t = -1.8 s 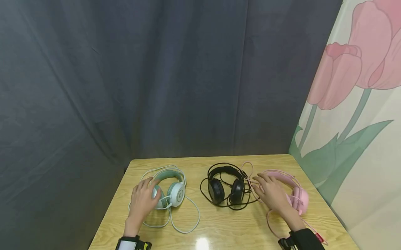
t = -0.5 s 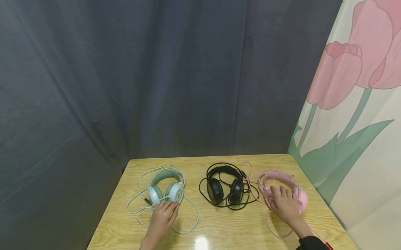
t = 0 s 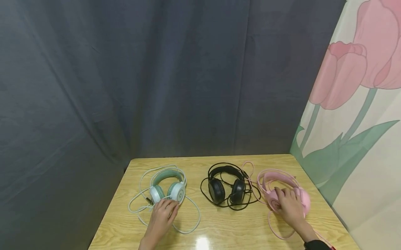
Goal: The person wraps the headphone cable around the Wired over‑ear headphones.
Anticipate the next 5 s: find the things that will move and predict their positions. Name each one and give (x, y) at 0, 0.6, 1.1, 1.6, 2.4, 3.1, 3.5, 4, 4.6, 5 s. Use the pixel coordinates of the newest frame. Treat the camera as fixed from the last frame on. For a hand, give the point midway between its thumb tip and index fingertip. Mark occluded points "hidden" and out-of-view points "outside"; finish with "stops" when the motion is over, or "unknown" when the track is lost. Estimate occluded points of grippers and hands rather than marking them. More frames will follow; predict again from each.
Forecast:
pink wired over-ear headphones: (285, 191) (266, 180) (237, 187) (217, 200) (211, 205) (204, 200) (202, 200) (205, 203) (206, 206) (209, 210)
left hand: (183, 206) (183, 198) (185, 187) (191, 182) (196, 191) (185, 187) (183, 187) (187, 189) (189, 186) (192, 187)
right hand: (281, 197) (270, 192) (252, 204) (238, 215) (234, 218) (245, 208) (253, 216) (241, 213) (232, 210) (230, 208)

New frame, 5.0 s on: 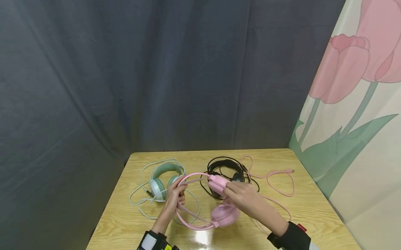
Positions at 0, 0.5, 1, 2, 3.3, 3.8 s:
pink wired over-ear headphones: (208, 201) (208, 200) (212, 198) (214, 208) (211, 198) (205, 192)
left hand: (192, 180) (191, 180) (194, 179) (200, 184) (189, 178) (181, 176)
right hand: (228, 199) (231, 188) (225, 191) (229, 181) (236, 173) (237, 174)

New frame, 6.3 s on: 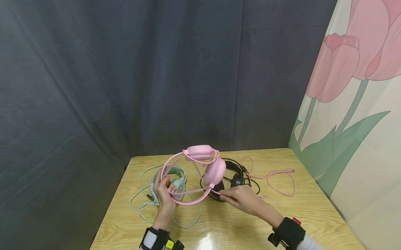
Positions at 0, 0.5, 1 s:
right hand: (224, 197) (229, 196) (239, 186)

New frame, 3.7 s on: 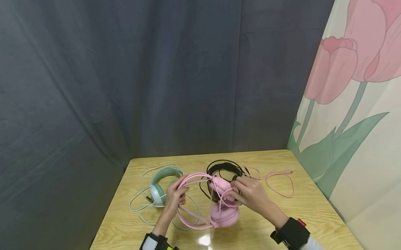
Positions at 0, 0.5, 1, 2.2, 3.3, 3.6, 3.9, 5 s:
pink wired over-ear headphones: (210, 201) (210, 204) (212, 212) (209, 215) (208, 196) (204, 190) (203, 186) (198, 179)
left hand: (193, 182) (197, 184) (200, 191) (198, 192) (185, 179) (183, 178) (181, 178) (174, 181)
right hand: (234, 190) (229, 186) (229, 186) (246, 178) (243, 179) (243, 179) stops

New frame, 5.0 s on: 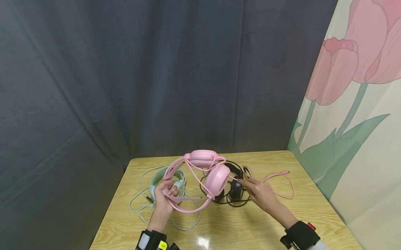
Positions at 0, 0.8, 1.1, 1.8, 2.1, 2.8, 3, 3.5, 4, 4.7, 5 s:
pink wired over-ear headphones: (199, 180) (198, 179) (196, 174) (196, 172) (198, 176) (201, 183) (202, 185) (205, 191) (206, 194) (209, 201) (213, 208)
left hand: (174, 182) (175, 181) (174, 180) (175, 174) (175, 175) (179, 176) (179, 176) (185, 178) (185, 180) (194, 184) (199, 190)
right hand: (246, 183) (248, 186) (240, 193) (229, 200) (229, 200) (232, 194) (237, 196) (234, 196) (233, 189) (233, 191) (233, 196)

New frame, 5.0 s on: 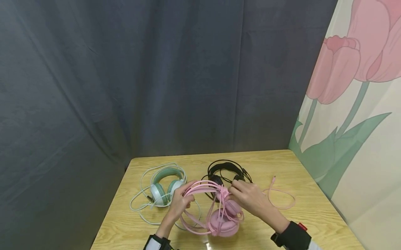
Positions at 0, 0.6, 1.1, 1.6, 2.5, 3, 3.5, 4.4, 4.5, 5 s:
pink wired over-ear headphones: (213, 208) (212, 209) (213, 212) (214, 214) (213, 201) (214, 189) (215, 182) (202, 174) (202, 176) (194, 178)
left hand: (199, 190) (199, 190) (201, 193) (198, 193) (190, 185) (191, 178) (191, 173) (180, 172) (180, 173) (175, 175)
right hand: (233, 196) (233, 190) (235, 186) (242, 183) (240, 191) unknown

